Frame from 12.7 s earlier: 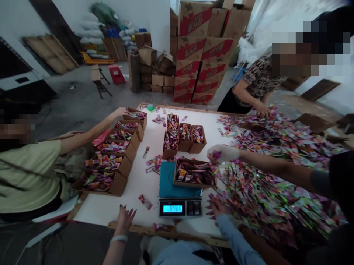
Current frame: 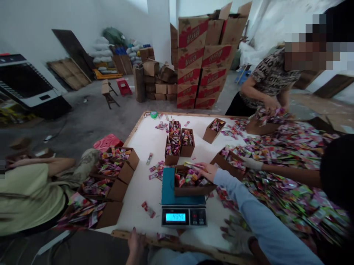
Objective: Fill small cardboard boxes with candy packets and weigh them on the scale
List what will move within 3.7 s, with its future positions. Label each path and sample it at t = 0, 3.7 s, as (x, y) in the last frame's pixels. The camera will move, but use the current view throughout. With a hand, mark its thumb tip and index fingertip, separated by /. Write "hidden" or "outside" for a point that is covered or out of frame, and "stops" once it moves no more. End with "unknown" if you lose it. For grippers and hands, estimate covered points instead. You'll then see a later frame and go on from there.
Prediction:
small cardboard box of candy: (194, 181) (105, 178)
left hand: (136, 224)/(136, 228) (106, 187)/(109, 184)
right hand: (196, 169)/(194, 166) (172, 189)/(173, 181)

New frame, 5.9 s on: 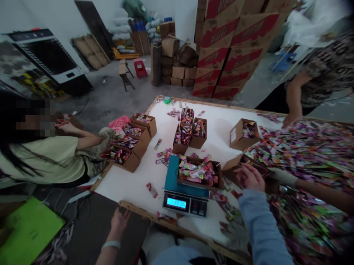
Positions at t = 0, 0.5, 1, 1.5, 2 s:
left hand: (123, 209)/(121, 206) (125, 208)/(123, 206) (130, 207)/(129, 204) (127, 208)/(125, 207) (128, 210)/(126, 207)

